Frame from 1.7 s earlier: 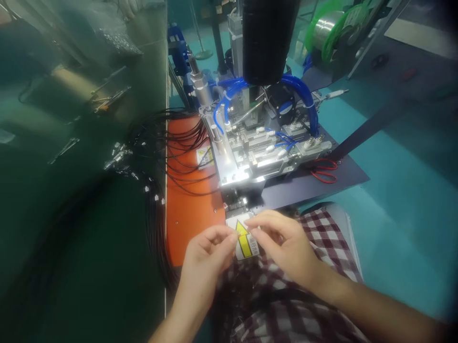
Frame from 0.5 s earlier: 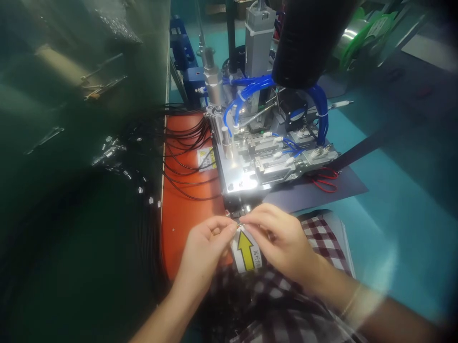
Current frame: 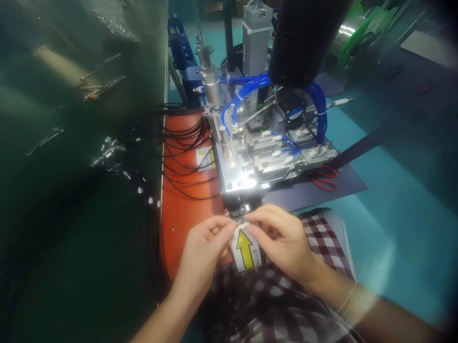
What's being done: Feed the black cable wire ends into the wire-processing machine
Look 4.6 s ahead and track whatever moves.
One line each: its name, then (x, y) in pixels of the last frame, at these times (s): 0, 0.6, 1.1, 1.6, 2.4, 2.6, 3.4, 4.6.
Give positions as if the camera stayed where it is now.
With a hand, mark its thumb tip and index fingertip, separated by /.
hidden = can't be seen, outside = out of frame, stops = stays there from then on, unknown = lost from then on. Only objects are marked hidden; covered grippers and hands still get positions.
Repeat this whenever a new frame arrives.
black cable with stripped wire ends: (237, 226) (239, 232) (239, 234) (240, 235) (243, 239) (247, 242) (240, 238) (240, 239)
left hand: (239, 221)/(236, 231) (241, 224)/(238, 232) (243, 225)/(239, 233) (244, 228)/(241, 233) (245, 232)/(243, 239) (252, 242)/(250, 244) (241, 231)/(238, 237) (241, 231)/(239, 241)
right hand: (251, 225)/(245, 221) (251, 227)/(243, 229) (249, 229)/(243, 225) (251, 225)/(249, 235) (247, 227)/(249, 234) (250, 233)/(256, 243) (242, 231)/(243, 235) (245, 233)/(246, 242)

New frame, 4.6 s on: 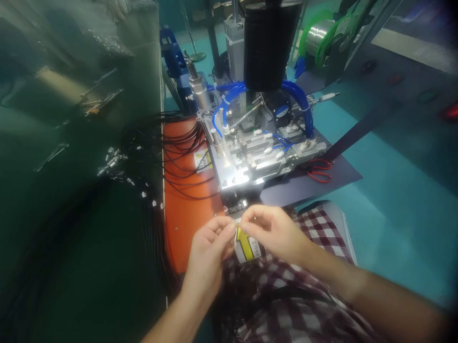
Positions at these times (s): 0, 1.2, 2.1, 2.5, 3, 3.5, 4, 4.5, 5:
black cable with stripped wire ends: (236, 230) (245, 235) (239, 221) (242, 217) (242, 215) (243, 212) (233, 207) (238, 205) (238, 205)
left hand: (237, 223)/(236, 232) (249, 236)/(248, 241) (242, 212)/(236, 221) (247, 210)/(241, 218) (246, 213)/(242, 219) (245, 209)/(240, 210) (231, 211)/(233, 210) (232, 208)/(237, 205) (228, 210)/(238, 205)
right hand: (241, 224)/(242, 232) (250, 229)/(256, 237) (243, 215)/(246, 224) (244, 208)/(246, 214) (239, 205)/(245, 211) (245, 209)/(249, 212) (251, 195)/(248, 200) (250, 199)/(251, 204) (249, 202)/(251, 206)

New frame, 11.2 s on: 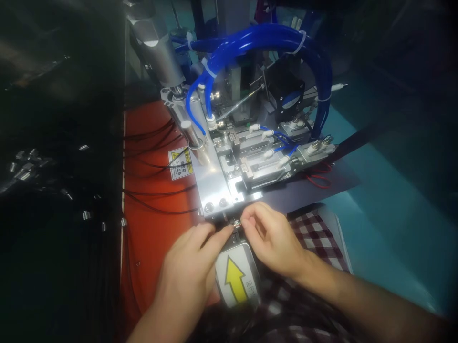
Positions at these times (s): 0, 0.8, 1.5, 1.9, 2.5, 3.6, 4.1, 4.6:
right hand: (247, 220)/(244, 229) (242, 219)/(243, 227) (242, 218)/(243, 226) (241, 218)/(243, 226) (239, 219)/(241, 226) (236, 219)/(239, 228) (241, 220)/(241, 228) (237, 216)/(240, 227)

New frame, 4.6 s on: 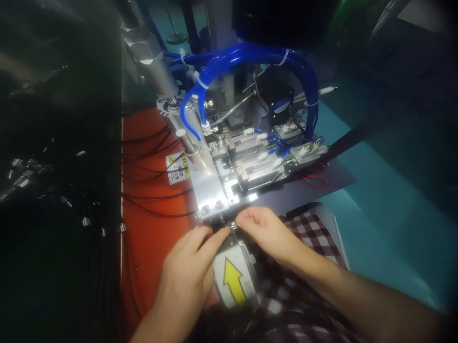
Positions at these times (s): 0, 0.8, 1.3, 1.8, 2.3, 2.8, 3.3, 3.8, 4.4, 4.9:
black cable with stripped wire ends: (230, 229) (230, 228) (223, 232) (212, 237) (211, 238) (205, 239) (210, 238) (210, 239) (205, 241) (206, 242)
left hand: (208, 247)/(225, 231) (206, 249)/(225, 231) (202, 246)/(221, 234) (188, 255)/(208, 242) (182, 259)/(207, 241) (173, 260)/(199, 243) (175, 257)/(205, 240) (176, 258)/(206, 239) (172, 259)/(200, 244) (173, 261)/(199, 244)
right hand: (234, 217)/(237, 228) (242, 225)/(243, 227) (239, 220)/(239, 226) (237, 222)/(239, 228) (238, 221)/(241, 228) (238, 223)/(241, 230) (237, 226)/(239, 229) (233, 228)/(236, 229) (236, 222)/(240, 229) (252, 236)/(235, 230)

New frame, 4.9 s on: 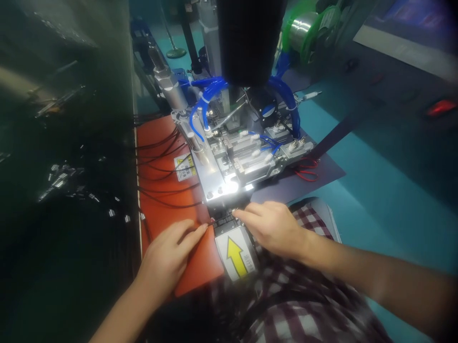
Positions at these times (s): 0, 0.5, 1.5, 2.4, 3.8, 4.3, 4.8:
black cable with stripped wire ends: (211, 225) (210, 225) (212, 222) (211, 223) (200, 233) stops
left hand: (185, 241)/(206, 227) (185, 241)/(206, 227) (182, 240)/(206, 225) (184, 241)/(205, 227) (173, 251)/(196, 237) (172, 247)/(196, 234) (172, 247)/(195, 234)
right hand: (249, 218)/(235, 215) (250, 223)/(236, 220) (236, 207)/(243, 216) (235, 213)/(240, 213) (274, 254)/(270, 257) (250, 222)/(232, 217) (233, 226)/(223, 225)

